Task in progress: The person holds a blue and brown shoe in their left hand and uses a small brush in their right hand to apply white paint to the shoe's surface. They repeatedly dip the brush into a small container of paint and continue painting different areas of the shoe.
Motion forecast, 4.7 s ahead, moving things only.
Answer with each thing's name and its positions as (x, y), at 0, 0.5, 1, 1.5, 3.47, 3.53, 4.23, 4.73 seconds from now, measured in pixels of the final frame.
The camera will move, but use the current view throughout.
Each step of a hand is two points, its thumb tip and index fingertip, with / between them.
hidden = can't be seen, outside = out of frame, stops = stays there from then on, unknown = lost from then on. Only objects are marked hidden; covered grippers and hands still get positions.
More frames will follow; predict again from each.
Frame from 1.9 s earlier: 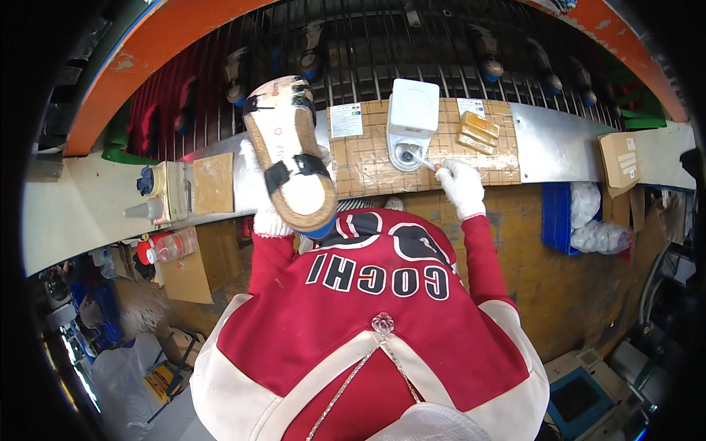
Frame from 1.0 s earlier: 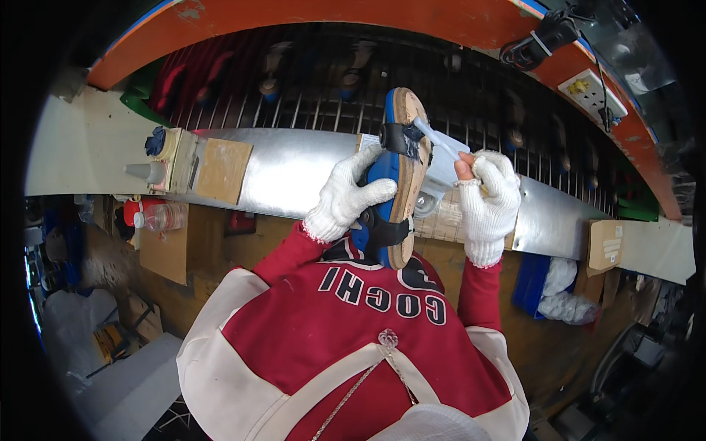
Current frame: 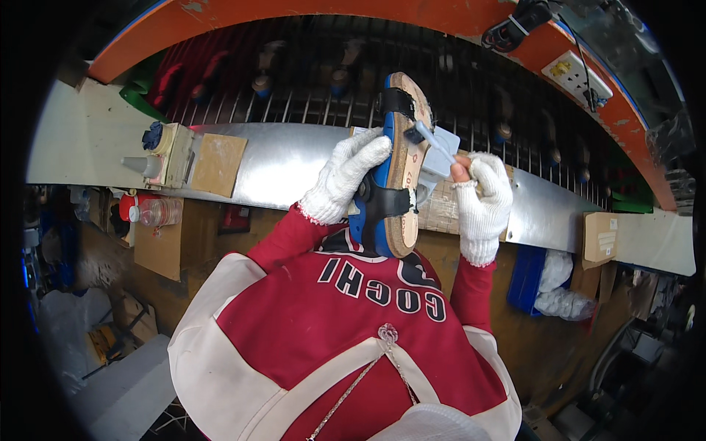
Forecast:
small white-handled brush: (435, 143) (433, 163) (419, 196) (422, 160) (391, 181) (389, 180) (432, 106) (473, 150)
black-strapped sandal on blue last: (396, 165) (395, 178) (389, 159) (390, 152) (367, 199) (367, 197) (369, 146) (384, 98)
left hand: (383, 138)/(399, 133) (386, 151)/(397, 138) (375, 127)/(389, 123) (365, 122)/(383, 123) (358, 178)/(398, 198) (354, 176)/(396, 197) (337, 114)/(373, 125) (365, 92)/(387, 109)
right hand: (450, 168)/(456, 160) (446, 185)/(455, 175) (434, 213)/(444, 203) (439, 180)/(444, 175) (419, 186)/(421, 170) (416, 185)/(419, 169) (443, 135)/(448, 131) (475, 169)/(468, 170)

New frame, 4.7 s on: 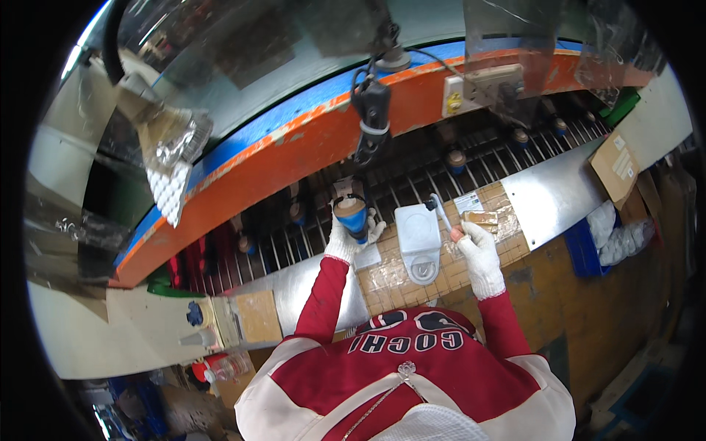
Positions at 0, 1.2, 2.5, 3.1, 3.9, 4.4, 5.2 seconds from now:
small white-handled brush: (442, 214) hidden (437, 263) (443, 268) (412, 238) (426, 245) (434, 281)
black-strapped sandal on blue last: (351, 209) (364, 193) stops
black-strapped sandal on blue last: (453, 152) (447, 147) (266, 334) (297, 343) (380, 314) (384, 310) (383, 296)
left hand: (337, 205)/(363, 208) (326, 250)/(351, 243) (298, 336)/(263, 320) (278, 328)/(282, 293) (391, 284)/(378, 300) (389, 283)/(383, 293) (391, 268)/(375, 281)
right hand: (452, 231)/(448, 233) (445, 161)/(454, 147) (451, 269)/(456, 265) (455, 269)/(454, 274) (431, 260)/(438, 249) (446, 253)/(452, 240) (450, 297)/(451, 290)

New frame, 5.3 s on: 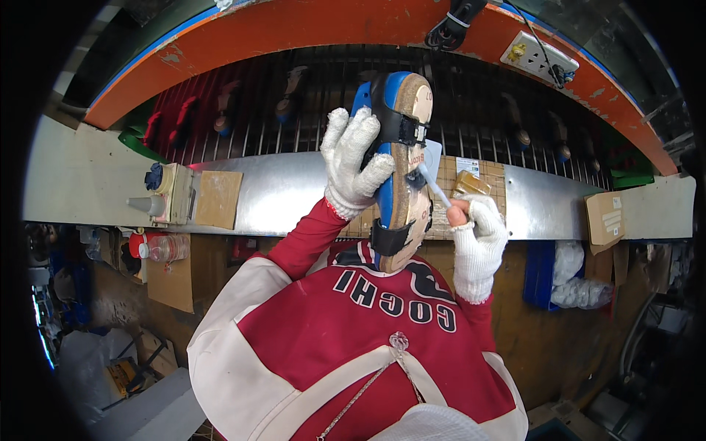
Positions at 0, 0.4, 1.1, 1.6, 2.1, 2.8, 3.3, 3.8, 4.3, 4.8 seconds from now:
small white-handled brush: (435, 187) (434, 167) (429, 166) (418, 178) (424, 197) (428, 178) (438, 152) (431, 151) (440, 193) (418, 207)
black-strapped sandal on blue last: (400, 171) (395, 173) (388, 167) (382, 164) (382, 161) (392, 162) (403, 160) (400, 202) (368, 195) (287, 193)
left hand: (399, 166)/(399, 157) (396, 163)/(392, 152) (386, 150)/(378, 126) (373, 151)/(368, 119) (373, 147)/(364, 111) (378, 159)/(368, 113) (403, 213)/(401, 163) (396, 255)/(419, 209) (335, 189)/(367, 170) (305, 182)/(327, 163)
right hand: (449, 209)/(452, 205) (450, 189)/(461, 179) (441, 196)/(446, 193) (429, 203)/(434, 199) (435, 214)/(439, 210) (436, 194)/(443, 186) (443, 167)/(449, 155) (434, 160)/(439, 149) (451, 210)/(451, 210) (429, 220)/(434, 218)

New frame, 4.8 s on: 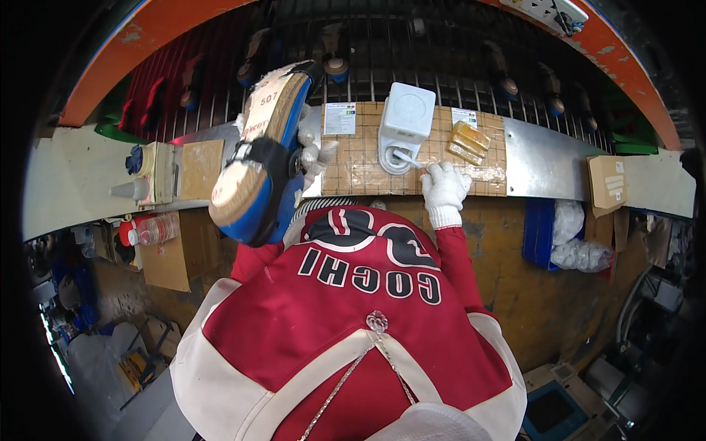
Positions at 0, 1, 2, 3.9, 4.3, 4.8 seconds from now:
small white-handled brush: (411, 161) (417, 100) (409, 106) (397, 178) (395, 141) (394, 160)
black-strapped sandal on blue last: (265, 154) (377, 139) (358, 133) (338, 134) (340, 133) (327, 124)
left hand: (282, 141)/(308, 119) (366, 123)/(377, 105) (346, 103)/(361, 93) (330, 101)/(338, 91) (322, 101)/(330, 94) (313, 100)/(313, 90)
right hand: (423, 174)/(429, 172) (436, 129)/(446, 121) (431, 120)/(442, 109) (418, 180)/(424, 163) (415, 162)/(419, 156) (418, 174)/(428, 165)

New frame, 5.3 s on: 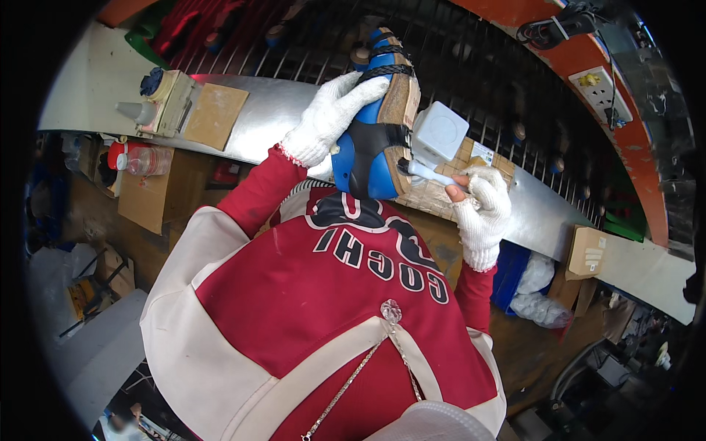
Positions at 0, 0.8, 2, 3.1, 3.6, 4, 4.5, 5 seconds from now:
small white-handled brush: (431, 174) (440, 153) (404, 145) (421, 90) (478, 105) hidden hidden hidden
black-strapped sandal on blue last: (382, 117) (396, 151) (375, 97) (342, 101) (386, 73) (448, 87) hidden hidden
left hand: (382, 80)/(378, 80) (417, 166)/(429, 149) (367, 60)/(379, 66) (361, 95)/(380, 85) (373, 68)/(358, 56) (348, 80)/(343, 69) (331, 72)/(327, 71) (335, 62)/(329, 60)
right hand: (443, 191)/(454, 179) (455, 166)/(466, 151) (424, 162)/(436, 153) (426, 108)/(422, 108) (428, 108)/(443, 114) (468, 81)/(478, 83) (445, 99)/(463, 90) (486, 116)/(500, 118)

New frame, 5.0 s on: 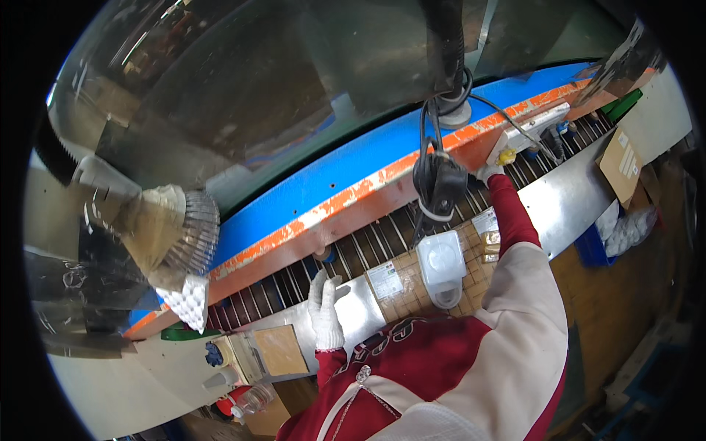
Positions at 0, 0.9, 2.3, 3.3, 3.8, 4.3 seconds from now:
small white-handled brush: hidden (500, 263) (468, 284) (459, 291) (472, 290) (476, 311)
black-strapped sandal on blue last: hidden (430, 325) (413, 345) (425, 347) (431, 347) (440, 346)
left hand: (328, 283)/(322, 273) (425, 344)/(436, 313) (406, 330)/(387, 329) (413, 341)/(410, 348) (418, 337)/(418, 339) (427, 334)/(428, 336)
right hand: (462, 170)/(472, 156) (507, 280)/(505, 277) (489, 288)/(494, 288) (480, 300)/(488, 294) (493, 297)/(502, 293) (503, 310)/(510, 308)

